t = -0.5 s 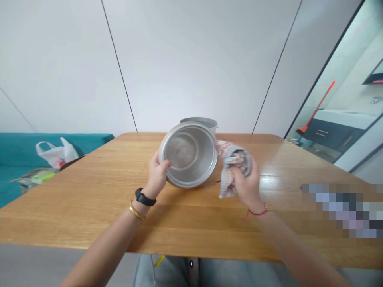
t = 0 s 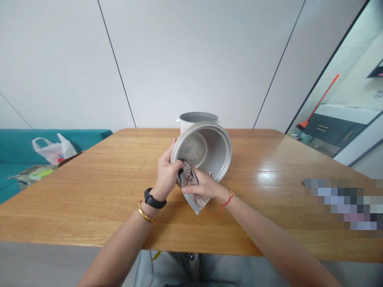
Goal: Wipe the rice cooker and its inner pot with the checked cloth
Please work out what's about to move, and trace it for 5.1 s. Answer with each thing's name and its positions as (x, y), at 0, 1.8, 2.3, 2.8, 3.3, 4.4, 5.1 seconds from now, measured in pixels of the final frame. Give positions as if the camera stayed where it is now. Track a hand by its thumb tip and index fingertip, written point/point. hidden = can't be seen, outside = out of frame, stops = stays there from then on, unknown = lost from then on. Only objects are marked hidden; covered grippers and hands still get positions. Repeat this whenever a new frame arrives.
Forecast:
silver metal inner pot: (202, 153) (198, 157) (199, 161) (205, 157) (208, 159) (193, 172) (188, 159)
checked cloth: (194, 188) (192, 183) (216, 176) (194, 165) (204, 172) (213, 166) (229, 152)
left hand: (182, 164)/(185, 147) (181, 169)/(177, 160) (178, 165)/(181, 152) (184, 175)/(180, 156) (187, 176)/(186, 155) (175, 180)/(178, 158) (167, 176)/(163, 155)
right hand: (181, 192)/(181, 169) (200, 198)/(194, 184) (229, 183)/(217, 179) (191, 181)/(180, 166) (205, 175)/(202, 176) (225, 170)/(207, 154) (223, 159)/(234, 140)

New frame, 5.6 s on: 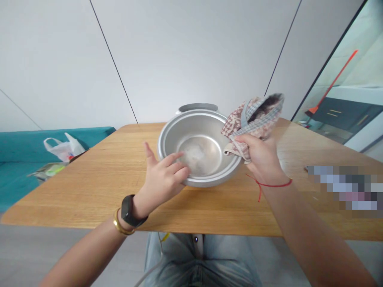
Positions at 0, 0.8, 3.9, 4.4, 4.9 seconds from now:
silver metal inner pot: (200, 148) (195, 151) hidden (262, 126) (262, 126)
checked cloth: (251, 124) (214, 114) (216, 197) (216, 197) (217, 183)
left hand: (191, 181)/(189, 172) (176, 159)/(170, 176) (177, 151)/(177, 140) unknown
right hand: (235, 134)/(245, 125) (208, 114)/(204, 118) unknown

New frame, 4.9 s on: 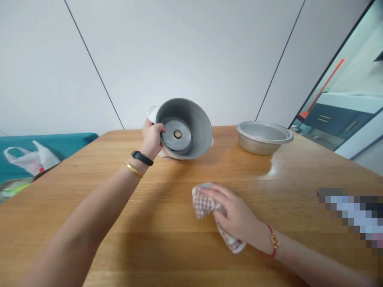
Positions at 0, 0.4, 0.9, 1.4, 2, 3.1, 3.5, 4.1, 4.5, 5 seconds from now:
white rice cooker: (184, 129) (163, 173) (161, 213) (187, 223) (192, 220) (176, 213) (177, 211) (178, 220) (187, 180) (190, 184)
checked cloth: (215, 214) (210, 161) (202, 207) (208, 118) (173, 207) (223, 157) (187, 205) (233, 186) (246, 189) (233, 181)
left hand: (164, 128)/(162, 118) (140, 171)/(134, 146) (131, 202)/(124, 169) (148, 204)/(152, 164) (162, 201)/(153, 174) (145, 197)/(138, 171) (147, 199)/(138, 177) (146, 206)/(138, 178) (144, 187)/(141, 164) (161, 166)/(157, 161)
right hand: (218, 206)/(201, 189) (182, 176)/(188, 175) (164, 215)/(172, 212) (196, 155)/(184, 159) (156, 190)/(145, 197) (200, 173)/(190, 160) (172, 195)/(165, 190) (214, 201)/(212, 203) (251, 175)/(240, 165) (241, 175)/(238, 163)

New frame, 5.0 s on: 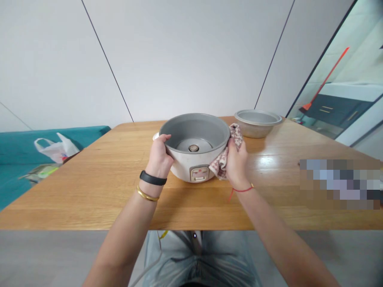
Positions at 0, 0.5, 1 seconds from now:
checked cloth: (227, 153) (200, 165) (224, 177)
right hand: (231, 140)/(230, 135) (191, 177)/(179, 164) (216, 180)/(206, 171)

